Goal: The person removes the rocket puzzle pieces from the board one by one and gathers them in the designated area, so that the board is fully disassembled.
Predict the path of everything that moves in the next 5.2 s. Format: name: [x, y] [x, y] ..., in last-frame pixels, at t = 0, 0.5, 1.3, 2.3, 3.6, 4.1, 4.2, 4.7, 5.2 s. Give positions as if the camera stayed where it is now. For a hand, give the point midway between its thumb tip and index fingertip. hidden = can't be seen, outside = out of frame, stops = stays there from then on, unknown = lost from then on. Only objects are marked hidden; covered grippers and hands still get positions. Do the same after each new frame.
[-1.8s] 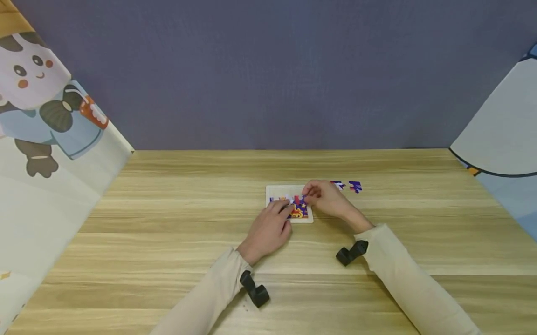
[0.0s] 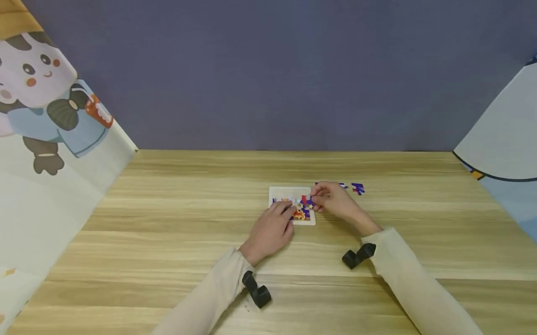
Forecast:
red and purple puzzle piece: [306, 202] [319, 205] [343, 204] [360, 203] [362, 206] [362, 202] [362, 201] hidden hidden
right hand: [315, 199] [328, 200] [353, 201] [371, 201] [371, 208] [371, 203] [370, 203] [359, 200] [341, 201]

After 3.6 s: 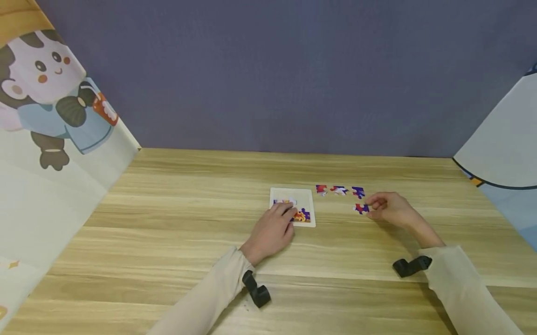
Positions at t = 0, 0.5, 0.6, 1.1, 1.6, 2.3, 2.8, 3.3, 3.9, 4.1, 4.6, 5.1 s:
right hand: [370, 211] [370, 206] [369, 206] [359, 202] [341, 203] [317, 206] [305, 208] [301, 212] stops

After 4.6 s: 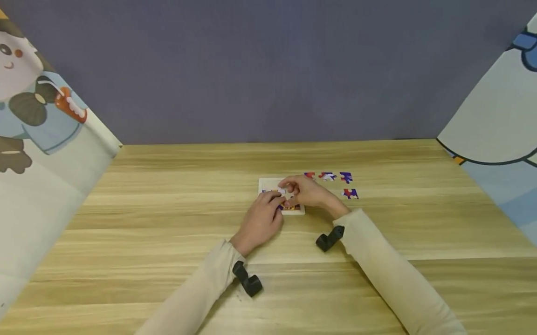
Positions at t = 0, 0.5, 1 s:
left hand: [284, 205] [274, 199] [274, 199]

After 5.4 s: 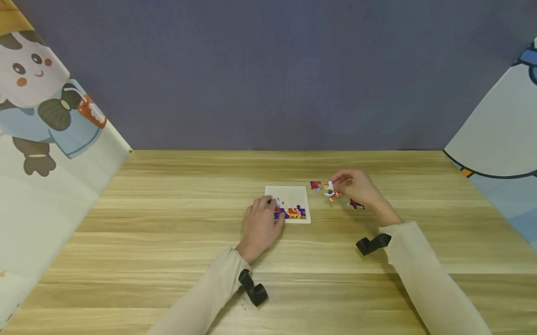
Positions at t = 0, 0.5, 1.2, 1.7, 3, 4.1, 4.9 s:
white, black and orange puzzle piece: [331, 191] [335, 200] [339, 203] [339, 204] hidden [338, 203] [338, 203]
right hand: [335, 185] [341, 195] [343, 200] [342, 200] [310, 200] [282, 207] [280, 210]

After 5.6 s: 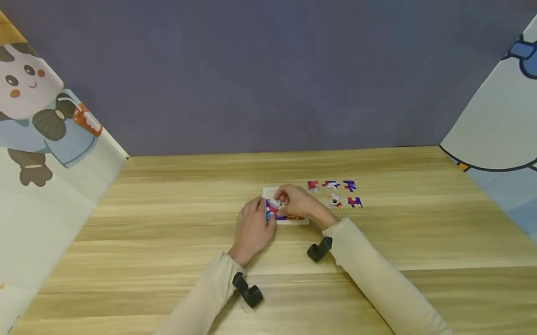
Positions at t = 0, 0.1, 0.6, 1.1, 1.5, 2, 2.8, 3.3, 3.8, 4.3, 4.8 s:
white and purple puzzle piece: [274, 204] [273, 203] [273, 203] [273, 202] [273, 202] [273, 202] [286, 201] [296, 200] [308, 197] [318, 195] [316, 199]
right hand: [279, 209] [279, 209] [278, 206] [277, 199] [277, 199] [278, 199] [292, 198] [302, 197] [315, 194] [325, 193] [323, 196]

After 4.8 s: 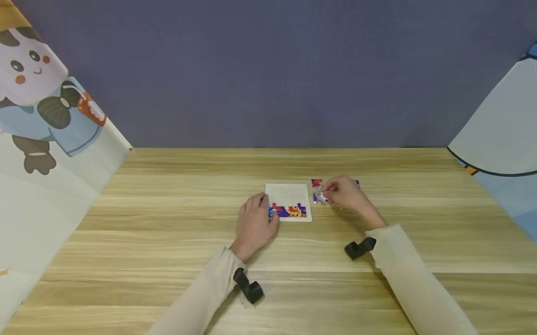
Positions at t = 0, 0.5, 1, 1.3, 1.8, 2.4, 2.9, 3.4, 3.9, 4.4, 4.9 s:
right hand: [327, 195] [327, 193] [325, 199] [325, 200] [320, 200] [307, 207] [304, 210] stops

